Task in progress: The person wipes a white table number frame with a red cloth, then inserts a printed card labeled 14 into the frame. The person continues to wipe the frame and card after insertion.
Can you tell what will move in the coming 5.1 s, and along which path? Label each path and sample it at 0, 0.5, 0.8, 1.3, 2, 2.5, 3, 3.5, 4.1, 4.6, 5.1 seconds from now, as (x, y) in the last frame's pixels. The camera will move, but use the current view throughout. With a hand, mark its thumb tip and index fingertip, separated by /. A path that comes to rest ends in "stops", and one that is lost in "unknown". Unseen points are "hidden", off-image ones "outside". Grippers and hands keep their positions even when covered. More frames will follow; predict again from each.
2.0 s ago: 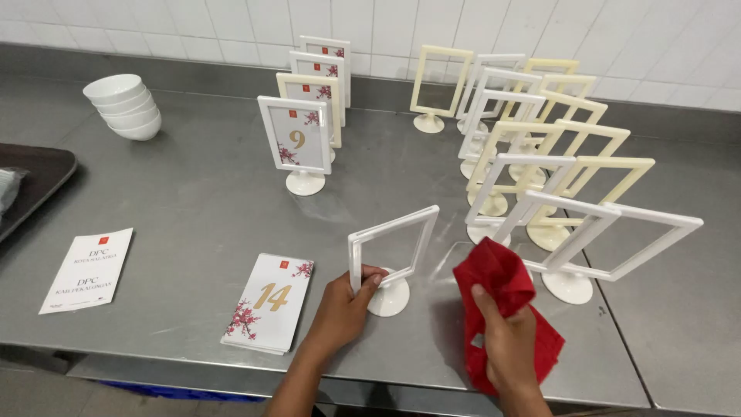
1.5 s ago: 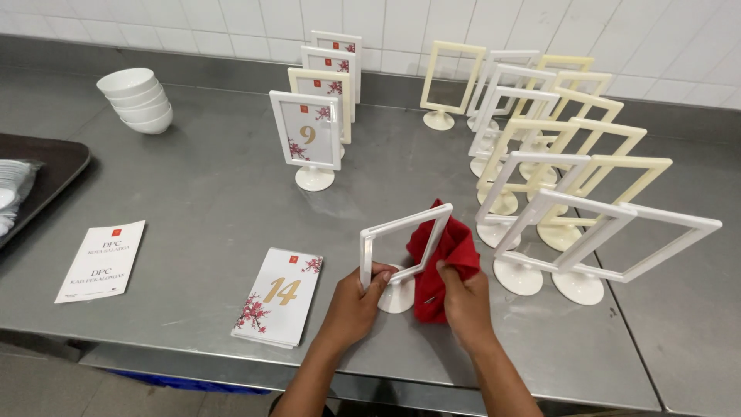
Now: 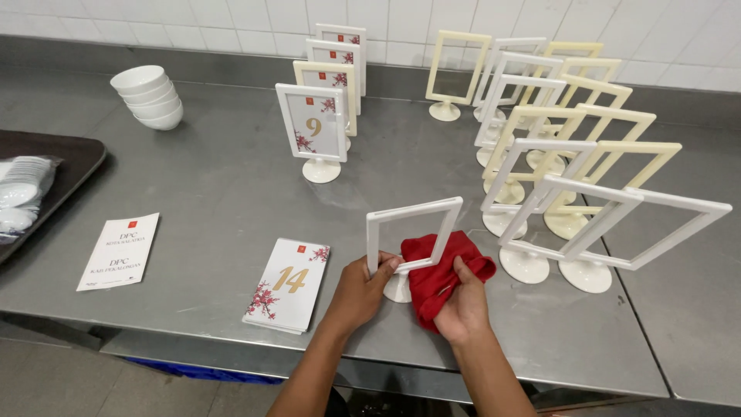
white table number frame: (411, 243) (411, 244) (407, 244) (411, 244) (412, 244) (412, 243) (411, 244) (411, 242) (402, 241) (394, 242) (396, 239)
red cloth: (445, 273) (445, 277) (443, 259) (444, 263) (449, 280) (446, 271) (447, 274) (447, 287) (441, 274) (434, 279) (434, 261)
left hand: (396, 260)/(403, 265) (394, 258)/(401, 265) (394, 258)/(401, 264) (395, 258)/(403, 263) (395, 255)/(404, 263) (396, 256)/(404, 264) (395, 257)/(400, 265) (392, 258)/(400, 266) (389, 278)/(396, 257) (388, 306)/(390, 261) (375, 286)/(391, 254)
right hand: (452, 249)/(437, 251) (458, 263)/(442, 251) (447, 245)/(439, 247) (452, 252)/(435, 243) (456, 267)/(448, 260) (451, 261)/(437, 250) (445, 264)/(442, 260) (442, 274)/(436, 262) (435, 261)/(426, 252) (425, 272)/(417, 267) (424, 253)/(417, 249)

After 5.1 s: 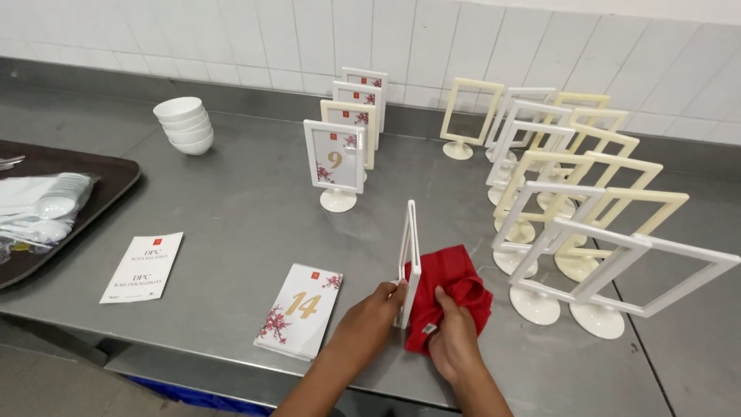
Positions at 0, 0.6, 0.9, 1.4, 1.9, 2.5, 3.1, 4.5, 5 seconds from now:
red cloth: (446, 295) (451, 332) (453, 324) (453, 289) (455, 301) (452, 292) (448, 282) (454, 305) (457, 311)
left hand: (386, 317)/(403, 286) (408, 308)/(402, 290) (415, 301)/(394, 277) (414, 294)/(412, 291) stops
right hand: (436, 287)/(429, 282) (446, 324)/(435, 306) (453, 312)/(444, 299) (455, 275)/(440, 268) (462, 293)/(451, 283) (458, 278)/(446, 281) (453, 265)/(439, 266) (459, 294)/(444, 290) (465, 301)/(450, 299)

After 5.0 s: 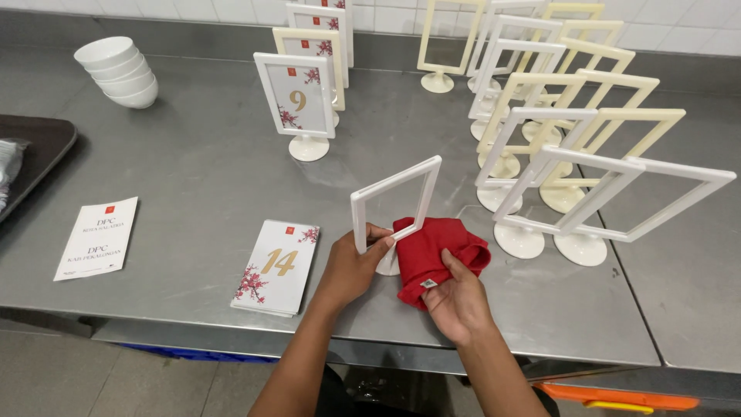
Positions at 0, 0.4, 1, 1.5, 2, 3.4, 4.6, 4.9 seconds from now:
white table number frame: (395, 212) (399, 212) (398, 207) (400, 204) (397, 206) (397, 226) (402, 226) (394, 234)
red cloth: (439, 255) (465, 290) (424, 285) (403, 285) (397, 284) (443, 235) (445, 200) (412, 179)
left hand: (391, 239)/(392, 236) (390, 239)/(394, 237) (390, 236)/(398, 223) (391, 236)/(399, 224) (386, 240)/(398, 224) (383, 256)/(397, 239) stops
right hand: (446, 244)/(431, 243) (481, 279)/(463, 267) (424, 276)/(414, 263) (401, 255)/(388, 245) (393, 251)/(381, 243) (443, 209)/(432, 203) (454, 179)/(444, 172) (416, 200)/(416, 159)

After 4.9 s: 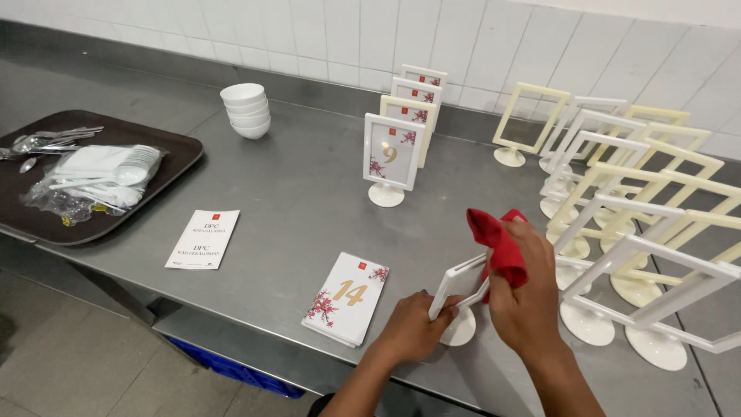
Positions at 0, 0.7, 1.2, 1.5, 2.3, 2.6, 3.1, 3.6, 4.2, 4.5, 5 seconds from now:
white table number frame: (462, 290) (459, 310) (457, 326) (451, 296) (473, 285) stops
red cloth: (498, 243) (485, 259) (497, 249) (505, 238) (501, 286) (494, 293) (568, 326) (681, 378) (530, 329) (524, 328) (521, 338)
left hand: (452, 306)/(467, 297) (445, 314)/(442, 320) (438, 320)/(430, 332) (454, 308)/(454, 319) (459, 305)/(468, 300) stops
right hand: (499, 262)/(504, 226) (420, 311)/(422, 281) (422, 286)/(439, 273) (465, 261)/(460, 250) (508, 282)/(502, 264) (504, 289)/(503, 266) (615, 335)/(612, 322) (609, 364)/(601, 365) (516, 291)/(498, 287) (511, 297)/(493, 288) (502, 299)/(488, 292)

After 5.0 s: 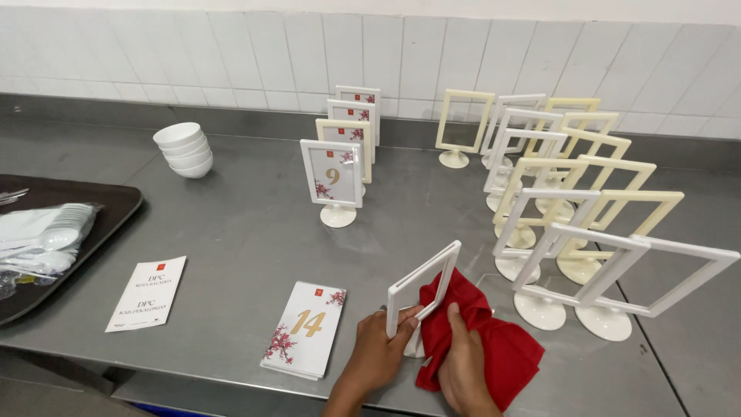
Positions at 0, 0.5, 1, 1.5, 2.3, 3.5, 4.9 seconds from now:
white table number frame: (420, 295) (421, 288) (420, 284) (417, 280) (414, 278) (415, 281) (410, 276)
red cloth: (477, 339) (476, 357) (463, 365) (463, 367) (466, 364) (555, 374) (471, 333)
left hand: (413, 318)/(424, 307) (416, 313)/(426, 303) (426, 318)/(405, 281) (429, 318)/(422, 295) (446, 323)/(411, 281) (416, 294)/(397, 284) (408, 299)/(414, 293)
right hand: (454, 304)/(442, 298) (436, 333)/(428, 347) (429, 341)/(423, 326) (436, 339)/(421, 328) (433, 331)/(424, 322) (559, 374)/(560, 369) (434, 295)/(420, 301)

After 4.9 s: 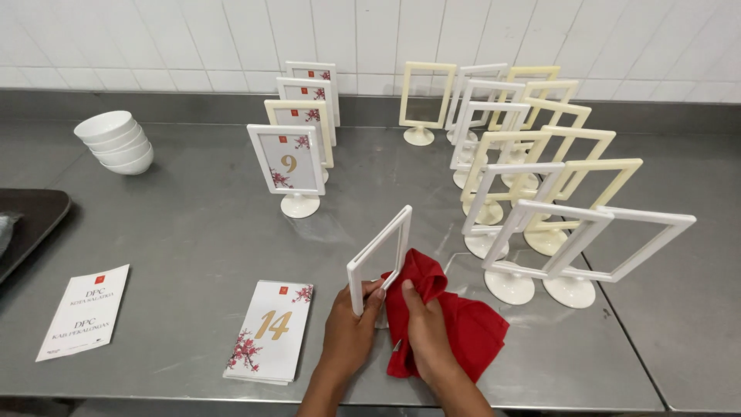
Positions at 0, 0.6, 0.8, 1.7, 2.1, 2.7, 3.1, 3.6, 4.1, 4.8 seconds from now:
red cloth: (446, 319) (575, 342) (542, 323) (474, 342) (476, 343) (491, 331) (492, 334) (498, 339) (480, 320) (477, 314)
right hand: (406, 283)/(392, 290) (567, 343)/(574, 334) (539, 339)/(553, 320) (383, 344)/(372, 319) (384, 345)/(376, 332) (413, 315)/(386, 299) (421, 340)/(388, 307) (424, 345)/(413, 300) (407, 311)/(376, 292) (414, 321)/(388, 290)

